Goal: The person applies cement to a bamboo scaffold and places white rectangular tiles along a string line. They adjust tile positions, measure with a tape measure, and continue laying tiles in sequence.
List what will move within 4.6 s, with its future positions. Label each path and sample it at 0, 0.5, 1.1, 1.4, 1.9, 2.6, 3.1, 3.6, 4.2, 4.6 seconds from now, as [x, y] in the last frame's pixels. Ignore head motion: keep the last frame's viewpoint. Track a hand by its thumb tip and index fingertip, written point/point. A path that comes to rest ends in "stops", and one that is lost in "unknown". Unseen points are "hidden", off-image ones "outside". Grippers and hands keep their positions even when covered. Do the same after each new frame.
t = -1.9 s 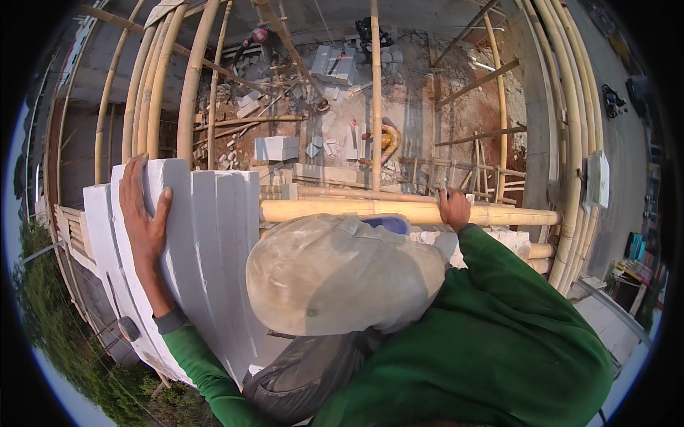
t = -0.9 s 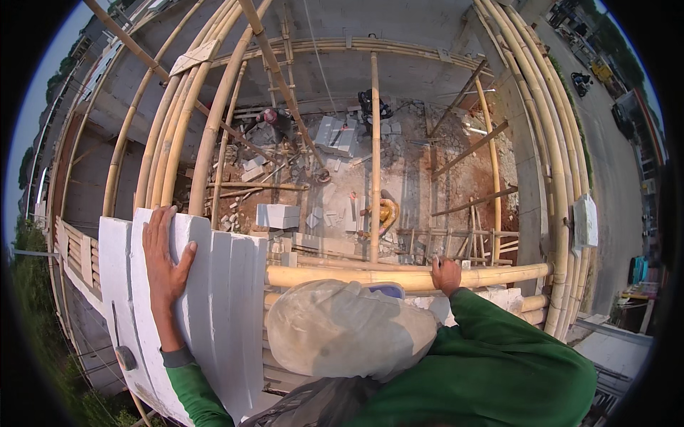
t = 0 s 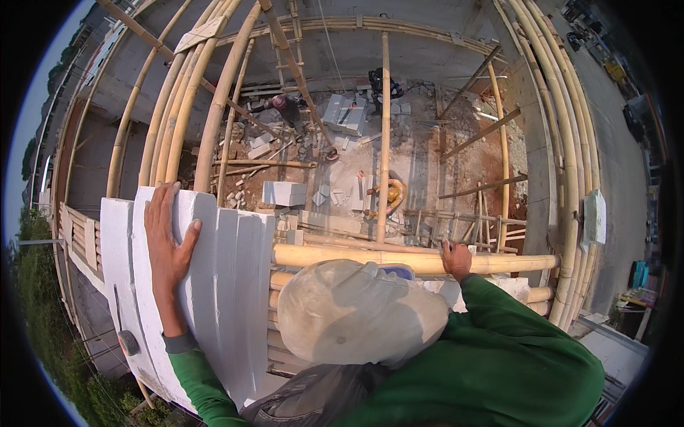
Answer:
left hand: [197, 224]/[175, 186] [194, 219]/[172, 184] [192, 223]/[171, 187] [194, 223]/[172, 186] [197, 224]/[174, 185] [198, 221]/[175, 185] [194, 225]/[171, 187] [172, 223]/[147, 194] [220, 312]/[232, 281] [247, 343]/[238, 330]

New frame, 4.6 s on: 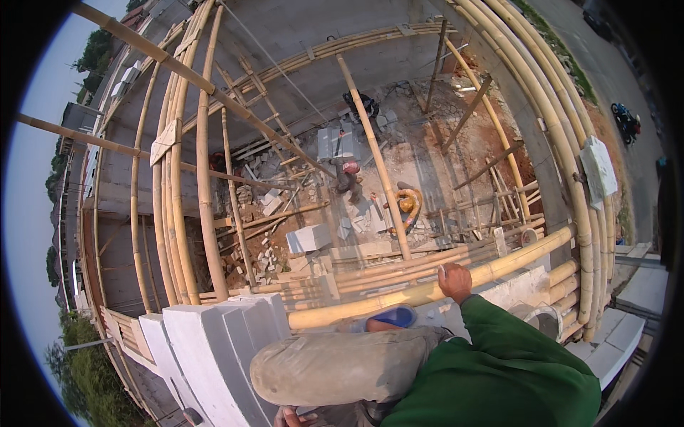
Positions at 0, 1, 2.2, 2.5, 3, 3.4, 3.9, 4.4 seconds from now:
left hand: [277, 402]/[270, 393] [191, 327]/[180, 313] [186, 327]/[176, 312] stops

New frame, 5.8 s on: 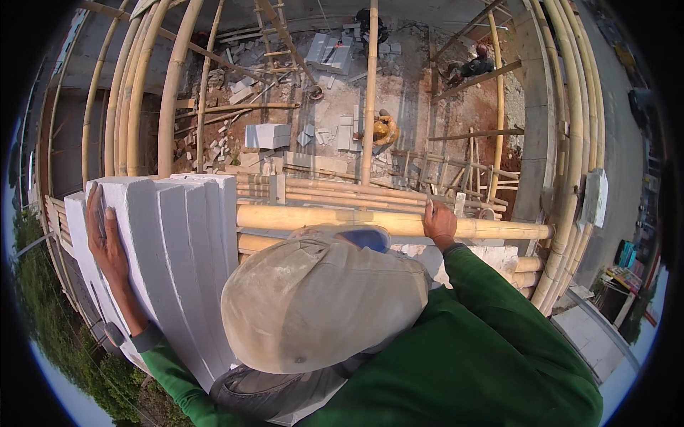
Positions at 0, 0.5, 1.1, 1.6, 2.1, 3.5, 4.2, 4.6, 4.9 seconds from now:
left hand: [107, 210]/[98, 188] [107, 210]/[98, 188] [113, 210]/[104, 188] [117, 209]/[105, 189] [116, 209]/[97, 192] [193, 351]/[179, 336] [92, 308]/[85, 294] [86, 224]/[80, 225] [77, 229]/[75, 236]
right hand: [428, 203]/[431, 210] [429, 203]/[432, 209] [427, 203]/[429, 209] [426, 202]/[428, 207] [426, 202]/[427, 207] [424, 205]/[426, 210] [423, 203]/[425, 207] [432, 195]/[434, 199] [435, 190]/[439, 194]

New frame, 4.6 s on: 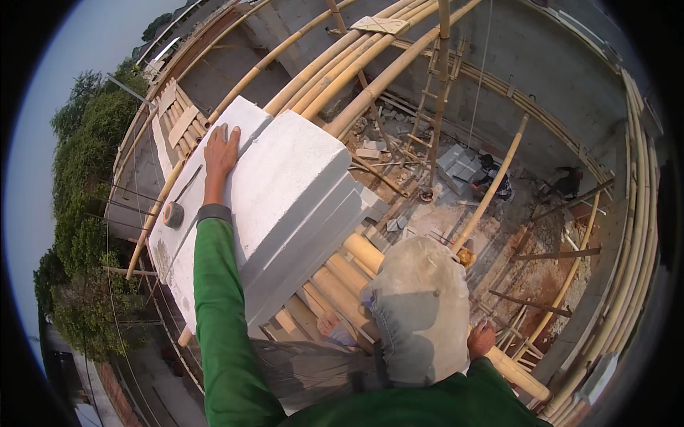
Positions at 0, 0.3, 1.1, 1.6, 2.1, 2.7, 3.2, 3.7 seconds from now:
left hand: [234, 130]/[223, 125] [223, 124]/[210, 126] [254, 126]/[246, 118] [238, 128]/[235, 120] [239, 131]/[239, 128] [237, 125]/[237, 124] [262, 108]/[243, 121] [217, 120]/[212, 119]

